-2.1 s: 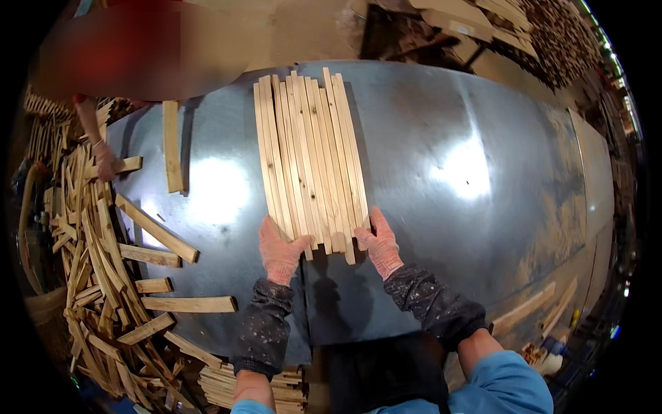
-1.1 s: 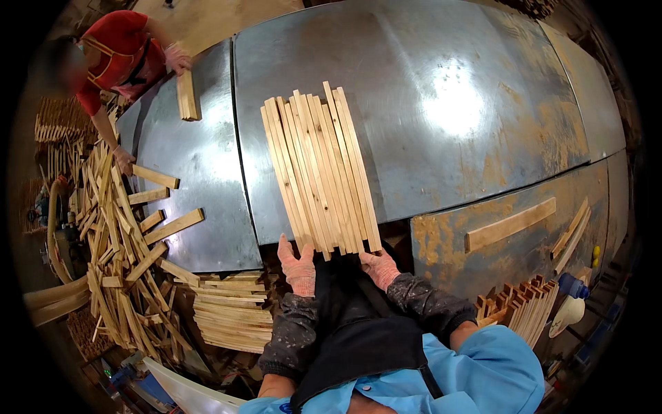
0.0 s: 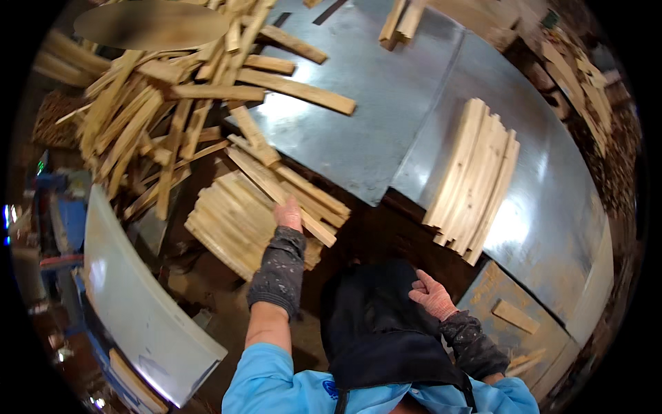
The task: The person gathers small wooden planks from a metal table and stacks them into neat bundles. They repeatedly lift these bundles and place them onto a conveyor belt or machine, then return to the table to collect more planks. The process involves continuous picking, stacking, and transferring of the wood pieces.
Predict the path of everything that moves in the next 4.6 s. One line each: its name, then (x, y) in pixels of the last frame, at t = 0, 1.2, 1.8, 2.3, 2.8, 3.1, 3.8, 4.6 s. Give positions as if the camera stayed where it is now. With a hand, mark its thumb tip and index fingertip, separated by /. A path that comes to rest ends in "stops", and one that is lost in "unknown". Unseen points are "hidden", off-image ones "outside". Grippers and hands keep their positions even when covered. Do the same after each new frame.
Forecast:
wide bundle of pale wooden planks: (474, 181) (464, 190) (299, 289) outside (177, 397) (169, 381) (152, 356) (139, 375)
left hand: (292, 195)/(280, 199) (453, 198)/(440, 179) (306, 326)/(269, 314) outside outside/(159, 406) (159, 400)/(154, 383) (138, 374)/(135, 358) (151, 391)/(140, 386)
right hand: (410, 295)/(420, 272) (475, 197)/(474, 200) (329, 278)/(340, 244) outside/(144, 407) (157, 376)/(140, 357) (159, 362)/(139, 355) (145, 347)/(142, 335) (141, 378)/(137, 366)

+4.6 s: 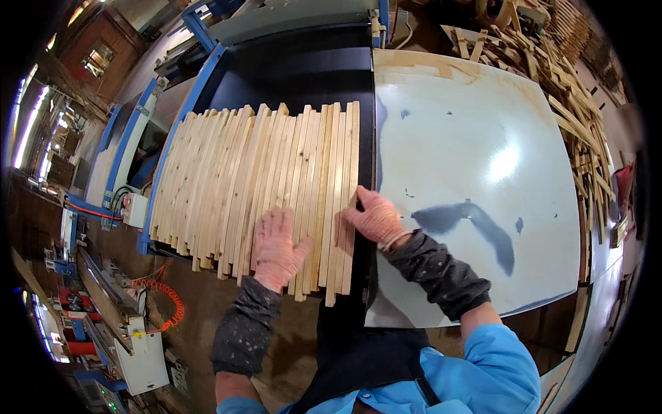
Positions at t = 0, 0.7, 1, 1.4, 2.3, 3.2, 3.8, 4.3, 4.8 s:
pair of brownish wooden planks: hidden (331, 193) (324, 191) (253, 191) (225, 198) (229, 159) (429, 254) (432, 236) (401, 212)
left hand: (312, 240)/(283, 208) (337, 254)/(311, 220) (331, 248)/(311, 220) (260, 244)/(259, 229) (233, 256)/(228, 202) (235, 252)/(238, 211) (163, 227)/(155, 222) (165, 233)/(166, 232) (170, 180)/(173, 182)
right hand: (344, 211)/(357, 192) (318, 104)/(326, 97) (318, 85)/(332, 68) (364, 182)/(380, 172) (236, 221)/(243, 189) (205, 216)/(245, 186) (419, 254)/(430, 240) (427, 234)/(431, 226) (385, 219)/(415, 198)

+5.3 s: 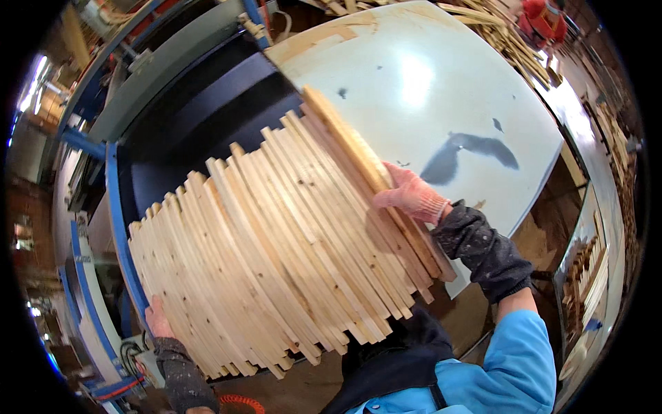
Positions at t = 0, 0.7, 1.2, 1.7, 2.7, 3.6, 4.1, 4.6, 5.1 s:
pair of brownish wooden planks: (374, 181) (216, 286) (169, 313) (162, 319) hidden hidden hidden hidden hidden
small bundle of wooden planks: hidden hidden hidden hidden (534, 350) (531, 348) (529, 355) (523, 362) (513, 372)
left hand: (154, 297)/(159, 300) (185, 317)/(175, 300) (231, 373)/(202, 363) (237, 375)/(212, 363) (367, 358)/(364, 358) (425, 360)/(420, 348) (522, 330)/(536, 321) (514, 350)/(517, 339) (491, 379)/(500, 356)
right hand: (375, 200)/(374, 165) (213, 307)/(212, 297) (163, 311)/(174, 310) (164, 348)/(164, 333) (479, 355)/(478, 355) (518, 346)/(508, 355) (518, 348)/(510, 353) (506, 362)/(501, 362) (487, 378)/(483, 378)

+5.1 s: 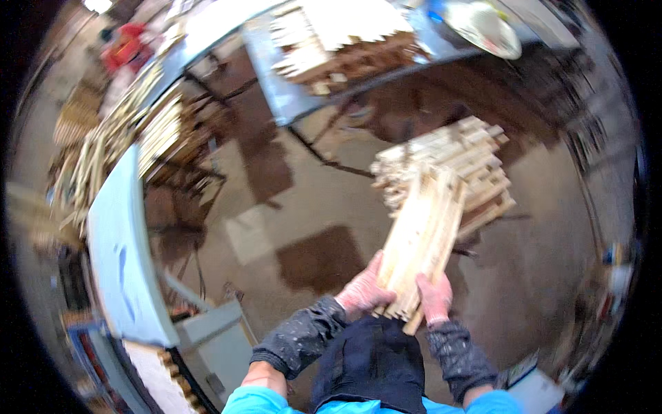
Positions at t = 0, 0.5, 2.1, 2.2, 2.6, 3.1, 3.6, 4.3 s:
small bundle of wooden planks: (422, 240) (193, 290) (125, 295) stops
yellowish wooden plank: hidden hidden (128, 405) outside outside outside outside outside
flat tan wooden plank: hidden hidden (136, 403) outside outside outside outside outside
left hand: (394, 296)/(381, 253) (251, 341)/(213, 312) (163, 391)/(159, 402) outside outside outside outside outside
right hand: (418, 276)/(425, 272) (244, 303)/(244, 278) (157, 410)/(141, 395) outside outside outside outside outside

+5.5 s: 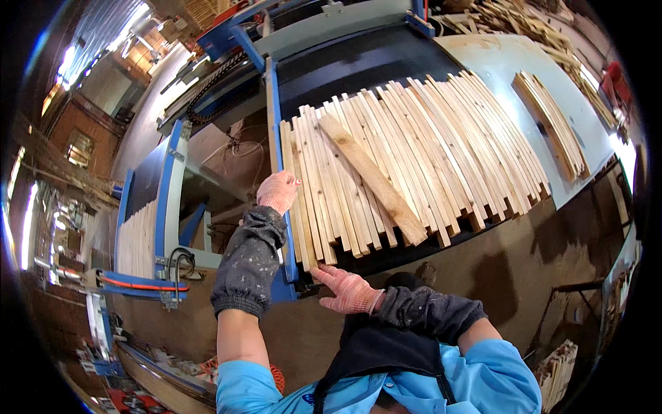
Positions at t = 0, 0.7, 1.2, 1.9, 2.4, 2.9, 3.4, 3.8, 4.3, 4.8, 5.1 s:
small bundle of wooden planks: (551, 124) (551, 124) (551, 124) (551, 124) (551, 124) (551, 124) (551, 124) (551, 124) (558, 139) (559, 143) (564, 139)
flat tan wooden plank: (372, 178) (372, 178) (372, 178) (363, 166) (438, 172) (492, 175) (533, 171) (530, 177) (537, 144) stops
left hand: (297, 181)/(291, 181) (289, 191)/(279, 194) (277, 190)/(270, 190) (275, 277)/(271, 272) (268, 268)/(243, 248) (324, 271)/(307, 253) (552, 209)/(537, 189) (547, 162)/(536, 153) (547, 140)/(538, 136) (547, 143)/(536, 133) (554, 146)/(542, 130)
right hand: (323, 301)/(314, 268) (323, 303)/(313, 271) (327, 310)/(314, 279) (391, 209)/(395, 178) (456, 212)/(466, 186) (506, 224)/(514, 197) (544, 242)/(558, 213) (574, 213)/(578, 197) (580, 155)/(579, 150) (558, 132)/(555, 141) (558, 132)/(555, 142)

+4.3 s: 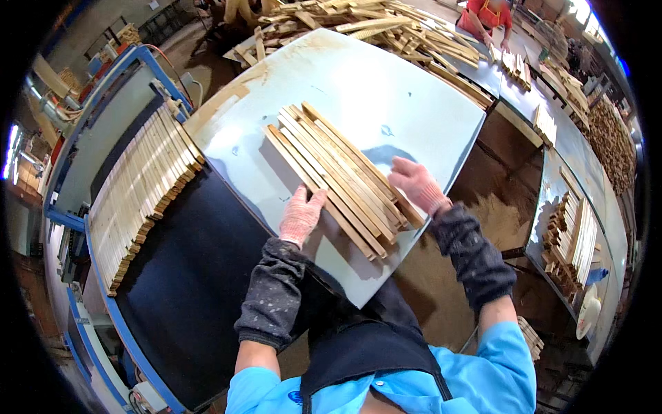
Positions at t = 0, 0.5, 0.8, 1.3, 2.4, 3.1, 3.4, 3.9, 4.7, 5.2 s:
small bundle of wooden planks: (343, 176) (347, 181) (343, 183) (319, 172) (190, 265) hidden hidden hidden hidden hidden
flat tan wooden plank: (319, 195) (315, 199) (313, 203) (294, 208) hidden hidden hidden hidden hidden hidden
broad bundle of mixed wooden planks: (516, 330) (516, 330) (516, 330) (516, 330) (516, 330) (516, 330) (516, 330) (511, 323) (501, 304) (501, 306)
left hand: (322, 192)/(315, 185) (325, 194)/(311, 182) (333, 197)/(312, 180) (318, 198)/(289, 194) (307, 284)/(325, 280) (471, 311)/(470, 305) (486, 296)/(480, 293) (518, 285)/(518, 275) (504, 276)/(499, 269) (509, 286)/(507, 286)
right hand: (391, 176)/(395, 161) (347, 159)/(356, 164) (343, 164)/(352, 170) (326, 173)/(335, 173) (292, 289)/(287, 292) (463, 319)/(457, 319) (464, 327)/(457, 325) (492, 331)/(486, 345) (488, 322)/(477, 329) (489, 323)/(482, 323)

